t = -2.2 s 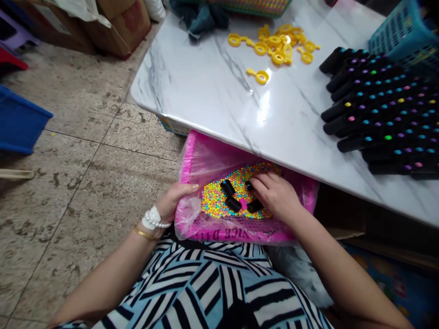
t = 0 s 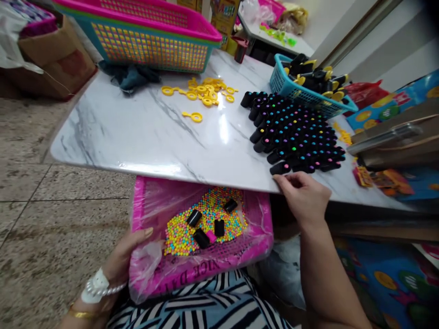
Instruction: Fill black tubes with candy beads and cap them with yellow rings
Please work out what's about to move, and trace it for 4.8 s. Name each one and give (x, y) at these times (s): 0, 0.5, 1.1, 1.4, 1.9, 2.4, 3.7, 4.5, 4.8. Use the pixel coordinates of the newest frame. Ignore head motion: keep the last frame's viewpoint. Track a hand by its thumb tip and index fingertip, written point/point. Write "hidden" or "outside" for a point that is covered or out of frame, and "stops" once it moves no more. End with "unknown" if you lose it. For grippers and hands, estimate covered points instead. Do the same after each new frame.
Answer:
pink plastic basket of candy beads: (200, 234) (203, 228) (204, 225) (205, 226) (203, 229) (197, 237) (204, 224) stops
clear printed plastic bag liner: (199, 249) (201, 245) (203, 241) (203, 242) (201, 245) (196, 249) (203, 241) stops
black plastic tube: (219, 228) (218, 227) (211, 234) (219, 217) (223, 225) (292, 179) (287, 170) stops
black plastic tube: (194, 218) (194, 218) (194, 218) (194, 218) (194, 218) (194, 218) (215, 214) (214, 218) (213, 234)
left hand: (157, 230)/(164, 220) (156, 233)/(164, 230) (156, 235)/(165, 224) (157, 232)/(166, 226) (156, 232)/(164, 225) (158, 227)/(165, 216) (155, 236)/(167, 218) (156, 233)/(167, 216) (155, 234)/(166, 221)
right hand: (278, 178)/(286, 181) (220, 234)/(221, 221) (218, 236)/(209, 231) (225, 219)/(217, 213) (227, 230)/(220, 222) (291, 182)/(295, 182) (219, 219)/(211, 210) (219, 224)/(210, 218) (219, 238)/(208, 233)

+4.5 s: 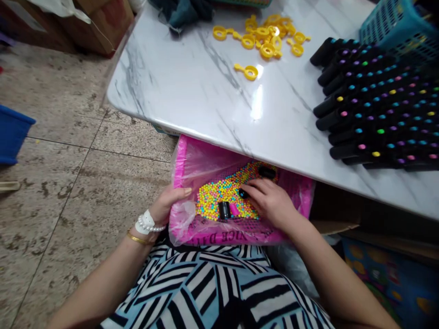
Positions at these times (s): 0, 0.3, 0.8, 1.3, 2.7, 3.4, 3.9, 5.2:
pink plastic basket of candy beads: (239, 195) (239, 194) (232, 201) (219, 206) (239, 196) (238, 196) (224, 204) (240, 193)
clear printed plastic bag liner: (236, 209) (237, 209) (230, 215) (217, 217) (236, 210) (234, 210) (222, 217) (238, 208)
black plastic tube: (244, 193) (242, 207) (280, 202) (356, 168) (360, 163) stops
black plastic tube: (267, 172) (267, 172) (267, 172) (267, 172) (248, 199) (251, 205) (332, 209) (369, 172)
black plastic tube: (224, 210) (224, 210) (224, 210) (224, 210) (224, 210) (224, 210) (224, 210) (242, 208)
right hand: (249, 199)/(240, 191) (247, 212)/(238, 205) (278, 209)/(281, 196) (354, 175)/(358, 179) (252, 209)/(247, 189) (258, 211)/(250, 202) (321, 212)/(335, 201) (251, 214)/(244, 204)

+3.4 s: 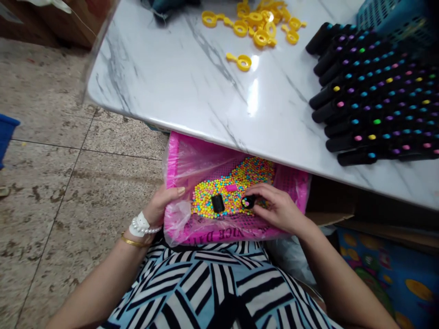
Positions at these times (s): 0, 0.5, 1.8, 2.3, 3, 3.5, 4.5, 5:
pink plastic basket of candy beads: (235, 192) (220, 201) (238, 189) (238, 190) (238, 189) (239, 191) (211, 194) (243, 182)
clear printed plastic bag liner: (232, 207) (220, 214) (235, 204) (235, 205) (235, 204) (236, 206) (216, 205) (255, 190)
black plastic tube: (248, 201) (330, 202) (365, 163) stops
black plastic tube: (217, 203) (217, 203) (239, 204) (236, 205) (223, 206) (237, 201) (315, 201) (368, 171)
left hand: (187, 190)/(195, 182) (187, 188)/(192, 184) (186, 190)/(194, 183) (187, 192)/(194, 185) (187, 191)/(196, 179) (187, 189)/(194, 185) (172, 172)/(156, 145) (284, 141)/(277, 81)
right hand: (255, 206)/(247, 198) (319, 206)/(332, 194) (249, 210)/(241, 200) (241, 213)/(237, 191) (231, 209)/(221, 202) (241, 203)/(233, 196) (313, 208)/(315, 194) (370, 178)/(375, 166)

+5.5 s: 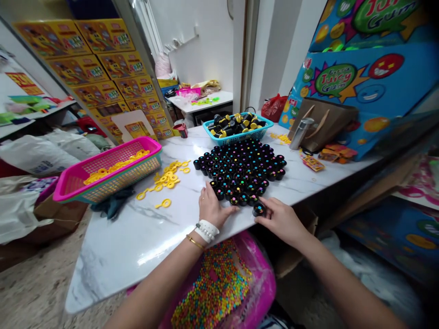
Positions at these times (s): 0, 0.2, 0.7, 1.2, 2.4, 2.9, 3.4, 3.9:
black plastic tube: (259, 209) (255, 211) (242, 208) (230, 202) (216, 196) (216, 196) hidden hidden
left hand: (238, 208)/(210, 179) (233, 205)/(204, 180) (224, 201)/(206, 179) (213, 193)/(195, 175) (188, 154)/(196, 153) (183, 153)/(197, 150) (178, 152)/(197, 152) (202, 165)/(198, 151)
right hand: (258, 216)/(255, 201) (253, 216)/(249, 202) (237, 214)/(236, 202) (225, 211)/(231, 205) (216, 240)/(197, 219) (202, 232)/(187, 213) (190, 210)/(182, 195) (186, 207)/(182, 196)

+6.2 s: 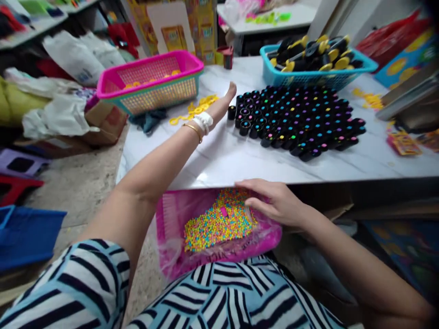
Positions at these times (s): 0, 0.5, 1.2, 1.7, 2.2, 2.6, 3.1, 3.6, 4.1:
pink plastic basket of candy beads: (217, 229) (217, 229) (209, 228) (242, 221) (240, 226) (240, 224) (238, 231) (242, 226) (242, 227)
clear printed plastic bag liner: (217, 240) (217, 240) (210, 241) (243, 231) (241, 234) (245, 229) (240, 235) (246, 232) (240, 232)
left hand: (229, 88)/(234, 96) (219, 219)/(225, 195) (171, 222)/(171, 220) (195, 213)/(195, 210) (198, 216)/(196, 215) (199, 217)/(199, 213) (197, 219)/(199, 218) (200, 218)/(203, 216) (201, 224)/(201, 223)
right hand: (245, 201)/(234, 183) (253, 214)/(246, 205) (262, 229)/(262, 198) (286, 225)/(296, 199) (289, 240)/(303, 213) (259, 221)/(259, 221) (248, 222)/(254, 227) (256, 222)/(259, 220) (245, 232)/(247, 236)

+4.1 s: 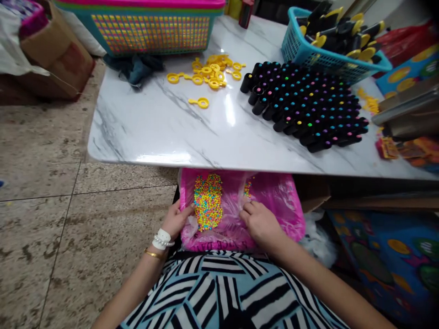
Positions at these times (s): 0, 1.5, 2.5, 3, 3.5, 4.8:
clear printed plastic bag liner: (237, 215) (247, 216) (248, 209) (252, 207) (253, 212) (271, 220)
left hand: (198, 205)/(195, 204) (240, 231)/(241, 214) (239, 216)/(235, 214) (240, 214)/(232, 213) (242, 220)/(234, 200) (249, 212)/(246, 196)
right hand: (244, 215)/(245, 219) (262, 196)/(259, 191) (259, 202)/(263, 205) (269, 189)/(272, 190) (270, 199)/(275, 202) (292, 186)/(291, 184)

